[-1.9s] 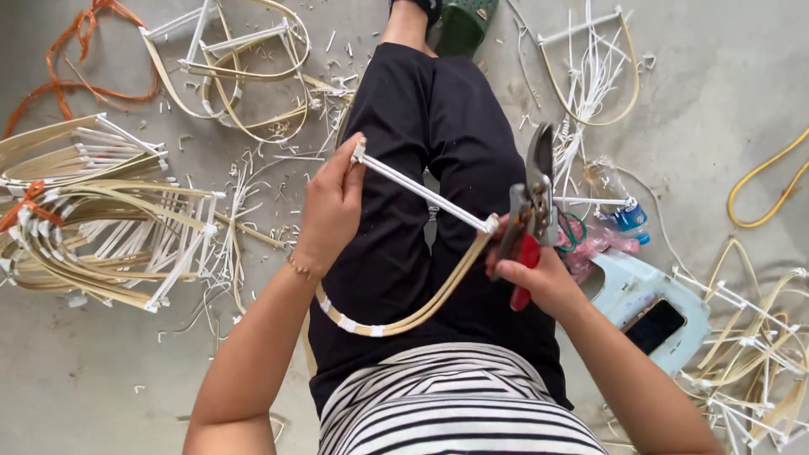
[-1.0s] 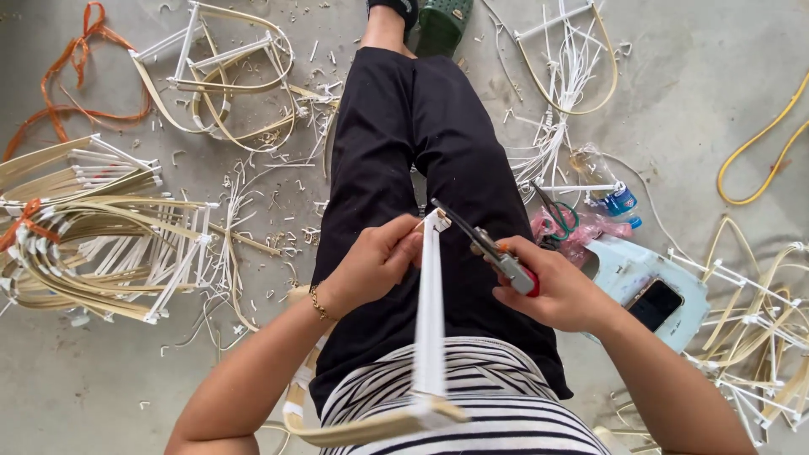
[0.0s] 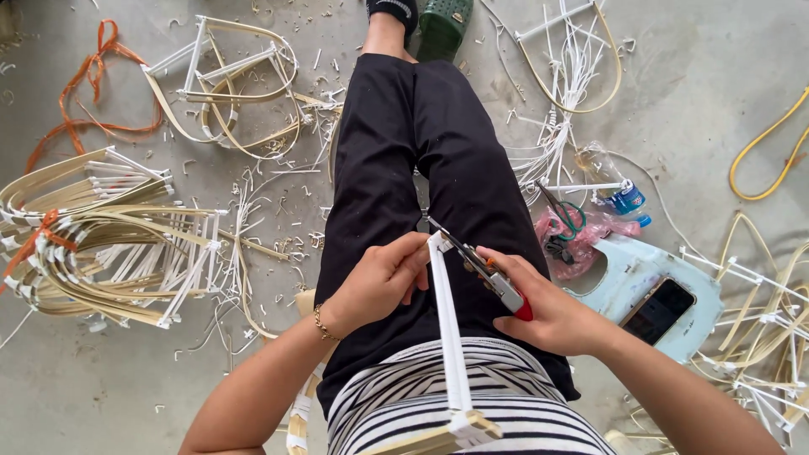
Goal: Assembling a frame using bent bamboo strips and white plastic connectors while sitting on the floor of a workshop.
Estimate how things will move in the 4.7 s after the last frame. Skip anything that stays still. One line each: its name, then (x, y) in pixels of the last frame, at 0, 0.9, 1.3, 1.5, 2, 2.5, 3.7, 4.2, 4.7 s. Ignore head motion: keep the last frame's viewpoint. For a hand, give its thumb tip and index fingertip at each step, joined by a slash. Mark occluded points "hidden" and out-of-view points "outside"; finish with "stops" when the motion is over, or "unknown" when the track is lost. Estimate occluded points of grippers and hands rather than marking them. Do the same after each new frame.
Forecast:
red-handled pruning shears: (487, 272) (508, 206) hidden hidden hidden hidden hidden (536, 226) (536, 226)
U-shaped bamboo frame with white crossbars: (392, 367) (378, 310) (411, 193) (429, 170) (545, 250) (587, 250) hidden hidden hidden
left hand: (428, 253)/(440, 246) (408, 224)/(423, 215) (317, 141)/(322, 113) (303, 131)/(303, 96) (372, 196)/(368, 168) (451, 256)/(444, 225) unknown
right hand: (498, 326)/(478, 248) (507, 260)/(504, 235) (543, 239)/(552, 232) (530, 236)/(526, 189) (490, 257)/(493, 242) (522, 219)/(511, 199) (437, 234)/(428, 224) (625, 250)/(623, 245) (620, 291)/(641, 278)

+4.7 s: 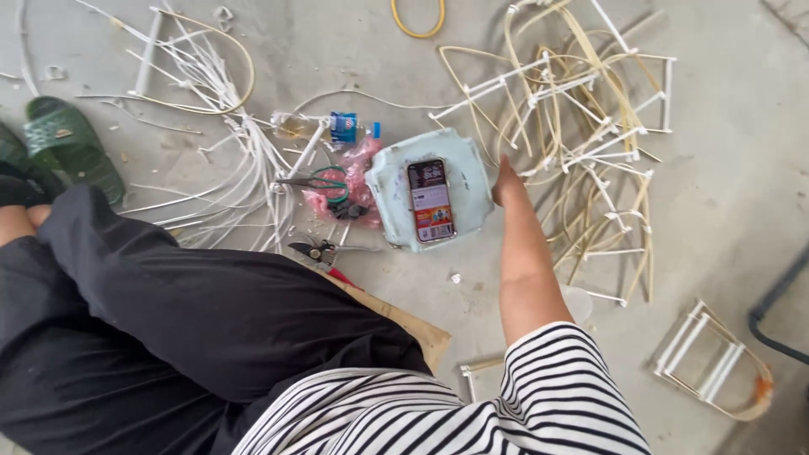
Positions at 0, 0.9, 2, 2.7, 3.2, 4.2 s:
double-loop bamboo frame with white bindings: hidden (183, 213) (17, 361) (58, 350) outside outside
green-handled scissors: (320, 185) (320, 185) hidden (345, 173) (177, 411) outside
right hand: (499, 185)/(504, 158) (309, 196)/(285, 244) (183, 270)/(167, 244) (369, 183)/(347, 159) (142, 453)/(161, 410) outside

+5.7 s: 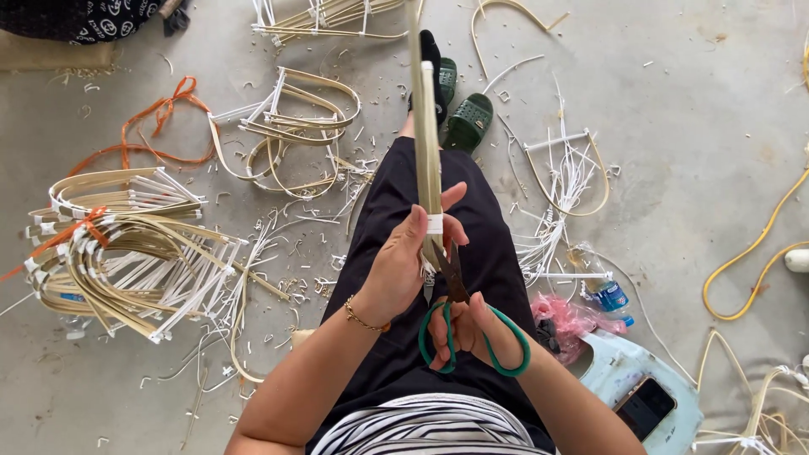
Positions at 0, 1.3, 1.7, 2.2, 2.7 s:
double-loop bamboo frame with white bindings: (429, 152) (447, 178) (445, 167) (460, 212) (460, 286)
green-handled scissors: (465, 313) (478, 321) (530, 322) hidden hidden
left hand: (415, 207)/(461, 191) (449, 244)/(486, 236) (435, 224)/(480, 214) (444, 299)/(456, 275) (421, 304)/(428, 297)
right hand: (485, 291)/(441, 342) (499, 300)/(452, 341) (557, 304)/(520, 331) (537, 292)/(535, 290) (530, 277)/(525, 260)

